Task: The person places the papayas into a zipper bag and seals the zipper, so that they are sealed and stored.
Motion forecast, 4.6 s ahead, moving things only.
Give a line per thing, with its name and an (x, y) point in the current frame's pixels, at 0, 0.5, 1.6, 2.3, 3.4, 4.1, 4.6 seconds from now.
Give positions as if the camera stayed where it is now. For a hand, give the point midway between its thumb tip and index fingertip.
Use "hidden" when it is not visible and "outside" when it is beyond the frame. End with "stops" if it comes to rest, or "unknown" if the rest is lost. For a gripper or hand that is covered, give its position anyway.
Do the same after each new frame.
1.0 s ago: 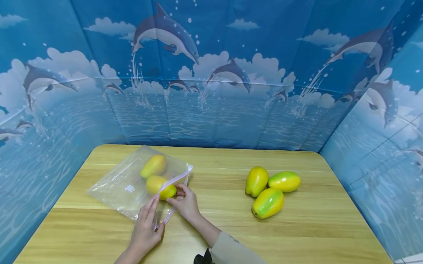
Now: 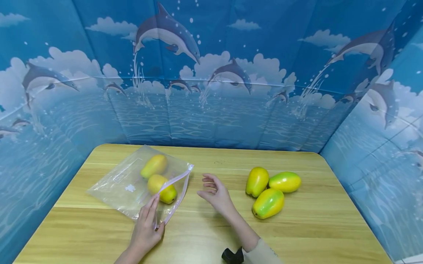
yellow papaya with green stripe: (268, 204) (268, 204) (268, 204) (268, 203) (268, 205) (260, 200) (240, 192)
right hand: (207, 184) (248, 176) (285, 191) (283, 199) (283, 201) (276, 197) (257, 191)

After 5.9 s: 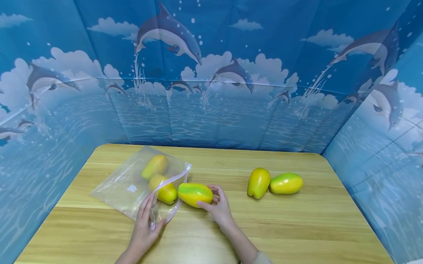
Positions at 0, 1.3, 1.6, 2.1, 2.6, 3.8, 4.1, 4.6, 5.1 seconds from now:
yellow papaya with green stripe: (196, 195) (178, 194) (177, 191) (176, 187) (172, 183) (170, 178) stops
right hand: (209, 194) (193, 194) (190, 192) (190, 190) (185, 188) (186, 184) (187, 185) (207, 178) (251, 163)

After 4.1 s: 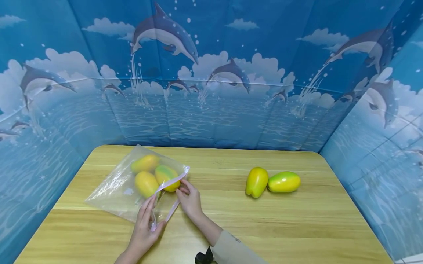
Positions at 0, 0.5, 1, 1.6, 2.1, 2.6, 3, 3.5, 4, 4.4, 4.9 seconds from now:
yellow-green papaya: (284, 182) (284, 182) (284, 182) (284, 182) (284, 182) (285, 182) (285, 182) (285, 182) (287, 182) (287, 177) (274, 170)
right hand: (185, 185) (205, 178) (248, 162) (292, 163) (296, 172) (298, 178) (300, 180) (300, 181) (302, 180) (303, 176) (291, 170)

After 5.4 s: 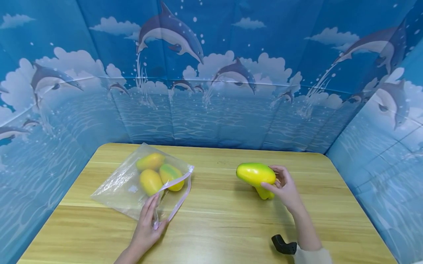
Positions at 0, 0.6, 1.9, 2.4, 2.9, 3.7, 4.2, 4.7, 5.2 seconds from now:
yellow-green papaya: (256, 175) (232, 183) (188, 197) (180, 200) (177, 199) (170, 203) (165, 200) (161, 199) (158, 197)
right hand: (273, 175) (248, 183) (202, 197) (193, 200) (189, 200) (186, 202) (179, 199) (178, 198) (176, 198)

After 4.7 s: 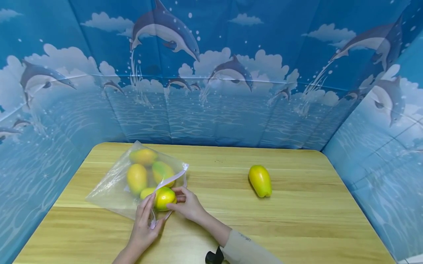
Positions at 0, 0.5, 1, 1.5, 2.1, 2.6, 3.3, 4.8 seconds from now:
yellow-green papaya: (158, 199) (155, 197) (152, 195) (150, 193) (149, 190) stops
right hand: (175, 198) (173, 197) (171, 196) (169, 195) (180, 191) (219, 175) (266, 176) (270, 183)

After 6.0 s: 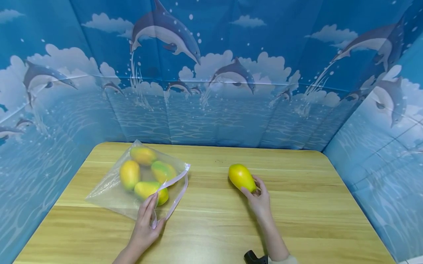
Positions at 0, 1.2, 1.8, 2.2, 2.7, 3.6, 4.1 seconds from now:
mostly yellow papaya: (242, 179) (199, 192) (185, 197) (182, 197) (178, 197) (173, 198) (173, 194)
right hand: (253, 182) (211, 193) (197, 197) (195, 197) (190, 197) (184, 196) (184, 193)

